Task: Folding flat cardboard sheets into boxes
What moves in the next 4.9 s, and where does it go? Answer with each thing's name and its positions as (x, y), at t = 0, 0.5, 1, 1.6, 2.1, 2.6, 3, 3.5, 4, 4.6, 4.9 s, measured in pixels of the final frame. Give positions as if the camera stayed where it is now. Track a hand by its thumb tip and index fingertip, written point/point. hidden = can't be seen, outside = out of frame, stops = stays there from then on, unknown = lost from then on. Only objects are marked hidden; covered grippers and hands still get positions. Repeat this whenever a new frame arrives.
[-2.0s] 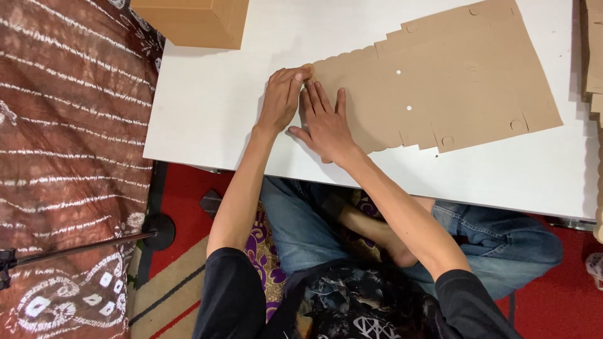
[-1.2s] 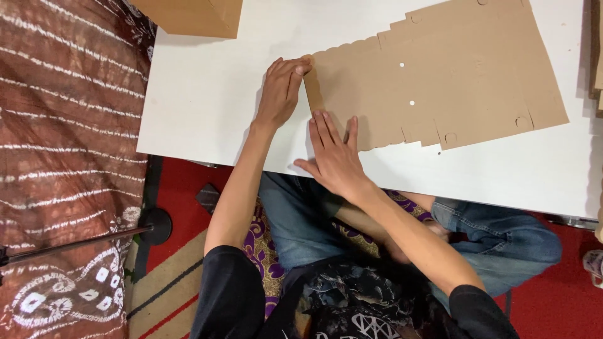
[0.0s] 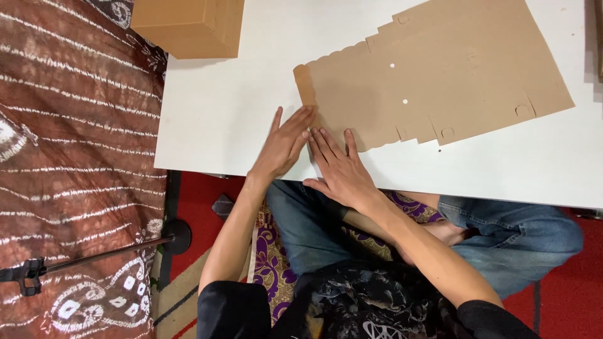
left hand: (309, 132)/(317, 114) (294, 78)/(305, 80) (291, 77)/(301, 76) (304, 105)/(310, 101) (303, 86)/(308, 83) (287, 71)/(307, 74) (289, 71)/(307, 73) (313, 116)/(314, 102) (309, 92)/(308, 81) (300, 62)/(310, 73) (297, 57)/(306, 72)
right hand: (300, 182)/(309, 139) (295, 167)/(307, 128) (283, 143)/(297, 104) (298, 185)/(305, 143) (299, 185)/(305, 144) (284, 134)/(298, 99) (284, 150)/(299, 109) (296, 183)/(305, 143) (297, 183)/(305, 142) (278, 117)/(287, 77) (286, 156)/(301, 111)

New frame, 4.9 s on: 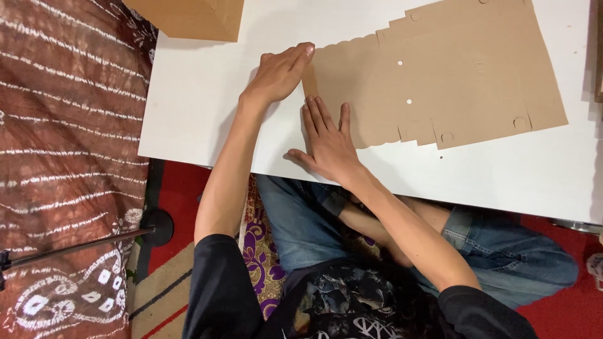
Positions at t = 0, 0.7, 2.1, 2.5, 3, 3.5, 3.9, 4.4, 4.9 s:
left hand: (308, 46)/(313, 63) (306, 47)/(316, 56) (310, 110)/(317, 83) (303, 64)/(312, 59) (303, 66)/(310, 55) (308, 79)/(310, 55) (312, 148)/(323, 117) (306, 81)/(314, 57) (304, 72)/(316, 52)
right hand: (286, 151)/(305, 104) (290, 144)/(306, 104) (298, 182)/(310, 137) (292, 165)/(307, 123) (279, 118)/(297, 72) (299, 185)/(309, 138) (302, 184)/(310, 139) (302, 184)/(310, 139) (282, 116)/(299, 75)

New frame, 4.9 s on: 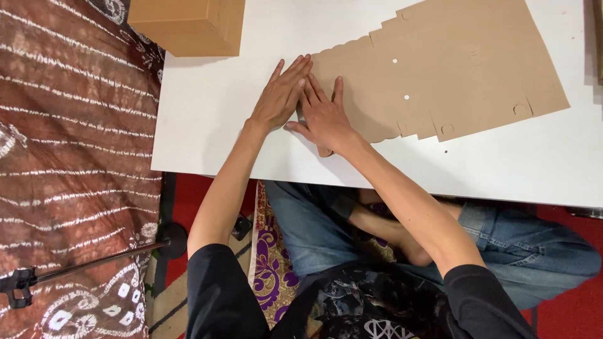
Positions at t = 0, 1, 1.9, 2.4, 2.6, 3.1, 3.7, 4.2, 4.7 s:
left hand: (303, 80)/(313, 60) (320, 111)/(316, 87) (307, 77)/(312, 65) (306, 51)/(306, 82) (305, 52)/(294, 80) (315, 80)/(312, 65) (311, 137)/(318, 113) (301, 69)/(310, 68) (307, 47)/(309, 77)
right hand: (285, 124)/(299, 83) (301, 185)/(312, 142) (300, 183)/(313, 139) (280, 114)/(290, 71) (279, 123)/(295, 79) (302, 184)/(313, 139) (302, 182)/(312, 138) (300, 180)/(312, 137) (281, 113)/(295, 69)

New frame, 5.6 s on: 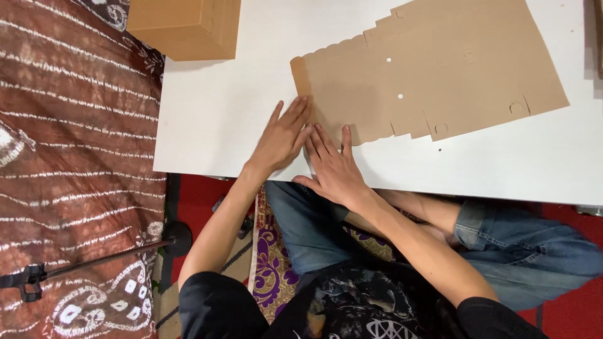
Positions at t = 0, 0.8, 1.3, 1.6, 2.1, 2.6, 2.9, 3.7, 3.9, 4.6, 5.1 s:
flat die-cut cardboard sheet: (431, 72) (430, 71) (428, 73) (427, 73) (428, 73) (432, 71) (431, 72) (431, 73) (430, 72) (413, 66) (407, 68)
left hand: (312, 127)/(313, 104) (303, 89)/(302, 66) (283, 83)/(287, 85) (284, 83)/(294, 86) (283, 81)/(287, 87) (287, 84)/(291, 88) (290, 85)/(304, 70) (304, 120)/(314, 95) (301, 102)/(311, 80) (293, 75)/(304, 58) (293, 78)/(302, 57)
right hand: (291, 179)/(303, 135) (293, 175)/(304, 132) (280, 127)/(292, 83) (291, 176)/(304, 127) (287, 162)/(301, 121) (279, 133)/(293, 89) (289, 170)/(302, 123) (303, 187)/(307, 142) (304, 185)/(307, 142) (293, 126)/(292, 85) (318, 179)/(298, 135)

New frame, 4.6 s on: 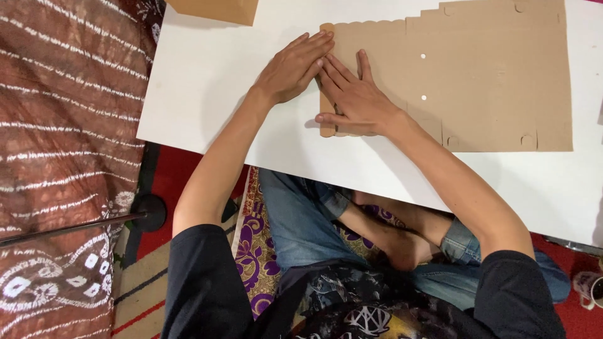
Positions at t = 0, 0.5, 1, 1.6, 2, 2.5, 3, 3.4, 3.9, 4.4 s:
left hand: (321, 59)/(335, 43) (318, 62)/(333, 41) (318, 60)/(332, 37) (317, 60)/(330, 38) (317, 130)/(334, 105) (317, 66)/(333, 40) (313, 64)/(329, 35) stops
right hand: (313, 117)/(317, 70) (329, 178)/(315, 127) (314, 116)/(315, 63) (321, 178)/(312, 123) (324, 179)/(314, 128) (322, 180)/(315, 123) (312, 107)/(318, 64) (316, 147)/(314, 93) (317, 149)/(312, 101) (311, 137)/(310, 82)

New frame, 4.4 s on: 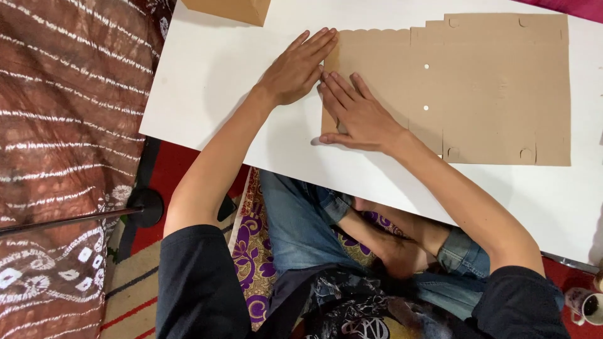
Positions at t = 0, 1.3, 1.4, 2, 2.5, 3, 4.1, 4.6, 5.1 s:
left hand: (319, 64)/(338, 38) (315, 84)/(335, 60) (316, 74)/(334, 51) (320, 56)/(339, 34) (319, 52)/(338, 33) stops
right hand: (317, 141)/(318, 86) (317, 184)/(316, 132) (317, 184)/(316, 132) (316, 117)/(326, 72) (315, 141)/(321, 87) (322, 158)/(317, 110) (326, 194)/(316, 141) (314, 109)/(319, 58) (324, 192)/(317, 138)

